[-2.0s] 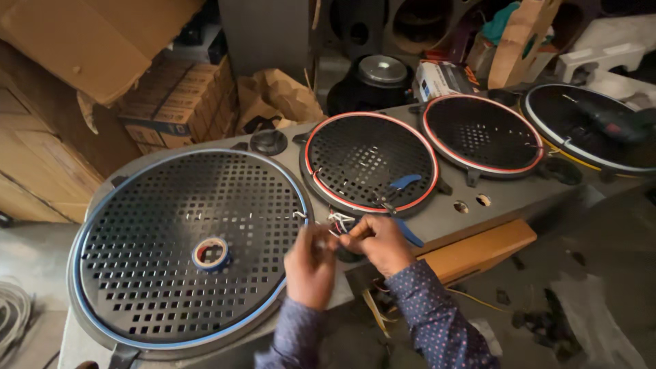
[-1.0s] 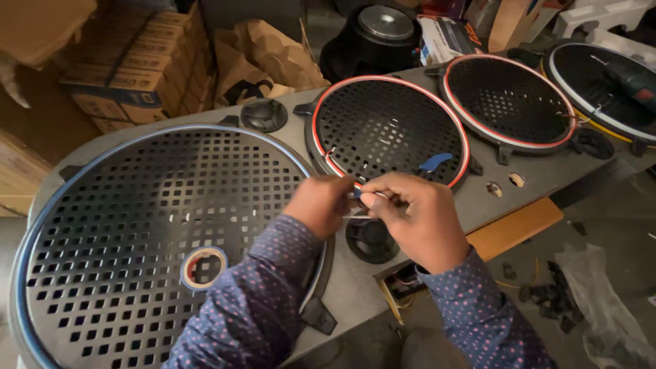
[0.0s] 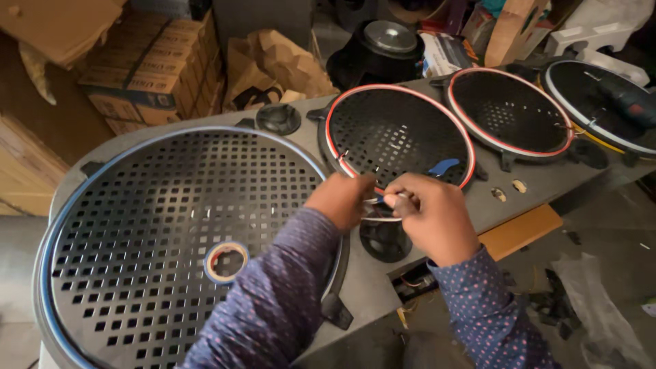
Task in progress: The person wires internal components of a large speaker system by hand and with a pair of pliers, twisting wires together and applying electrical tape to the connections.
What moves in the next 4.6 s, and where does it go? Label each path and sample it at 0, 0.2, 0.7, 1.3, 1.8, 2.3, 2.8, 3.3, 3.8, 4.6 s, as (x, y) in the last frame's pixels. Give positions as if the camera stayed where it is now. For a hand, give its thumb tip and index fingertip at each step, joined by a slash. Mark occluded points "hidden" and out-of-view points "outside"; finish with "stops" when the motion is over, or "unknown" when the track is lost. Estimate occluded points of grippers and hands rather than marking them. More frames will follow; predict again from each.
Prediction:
thin white and red wires: (378, 209) (371, 210) (368, 216) (357, 215) (354, 212) (357, 210) (357, 215) (360, 214) (368, 211) (366, 198)
left hand: (361, 206)/(368, 191) (361, 208)/(366, 201) (356, 211)/(361, 201) (335, 177)/(345, 173) (334, 180)/(345, 174) (340, 182)/(346, 176) (337, 184)/(344, 178) (338, 181)/(343, 177) (368, 232)/(358, 188) (361, 212)/(363, 205)
right hand: (389, 198)/(392, 190) (385, 198)/(386, 192) (375, 202)/(373, 197) (367, 211)/(366, 202) (367, 209)/(360, 207) (375, 209)/(364, 203) (368, 208)/(363, 200) (364, 211)/(365, 196) (385, 205)/(377, 193) (395, 207)/(390, 180)

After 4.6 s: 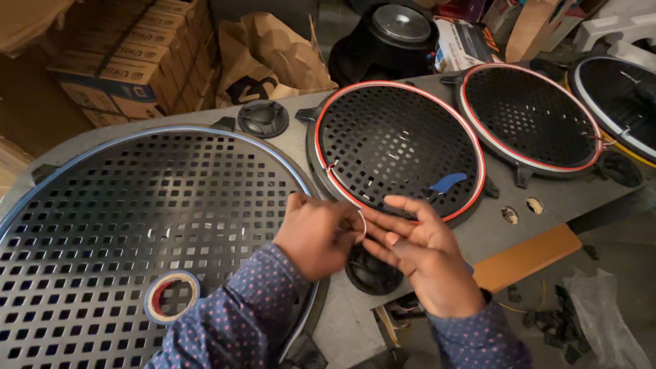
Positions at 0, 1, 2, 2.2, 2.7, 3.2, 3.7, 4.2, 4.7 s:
thin white and red wires: (359, 223) (350, 215) (347, 227) (347, 230) (346, 234) (350, 229) (356, 229) (357, 229) (367, 226)
left hand: (352, 239)/(355, 231) (329, 212)/(344, 200) (340, 232)/(348, 208) (335, 234)/(348, 218) (340, 244)/(344, 233) (332, 241)/(344, 230) (347, 235)/(351, 224) (344, 232)/(349, 217) (354, 232)/(354, 210)
right hand: (392, 238)/(388, 202) (377, 220)/(363, 200) (367, 233)/(363, 225) (363, 241)/(361, 231) (363, 240)/(360, 228) (383, 240)/(375, 217) (381, 242)/(371, 218) (393, 240)/(389, 224) (389, 240)/(389, 230)

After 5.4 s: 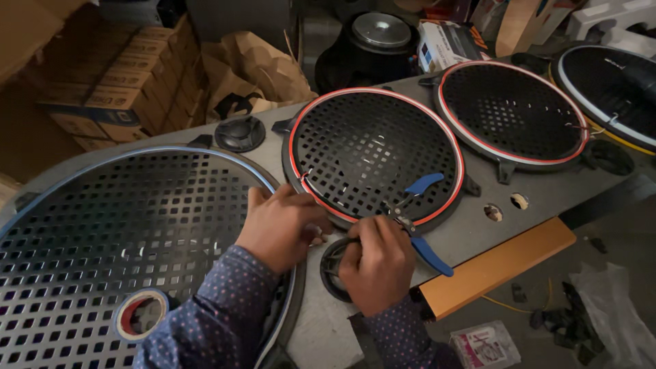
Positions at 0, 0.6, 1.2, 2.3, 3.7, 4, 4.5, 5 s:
blue-handled pliers: (402, 216) (402, 216) (402, 216) (402, 216) (383, 140) (382, 159) (402, 159) (387, 155)
roll of blue electrical tape: (142, 315) (142, 315) (142, 315) (142, 315) (185, 243) (183, 280) (175, 299) (170, 250)
thin white and red wires: (322, 237) (337, 231) (335, 233) (301, 240) stops
left hand: (310, 237)/(325, 231) (321, 236)/(327, 229) (319, 237)/(320, 231) (262, 214)/(251, 203) (168, 262)/(143, 279) (178, 304)/(151, 324) (172, 302)/(138, 320) (157, 264)/(136, 287)
right hand: (361, 244)/(359, 239) (359, 243)/(358, 239) (358, 245)/(357, 241) (394, 197)/(398, 199) (378, 132)/(390, 128) (376, 158)/(387, 151) (384, 145)/(407, 151) (373, 148)/(394, 152)

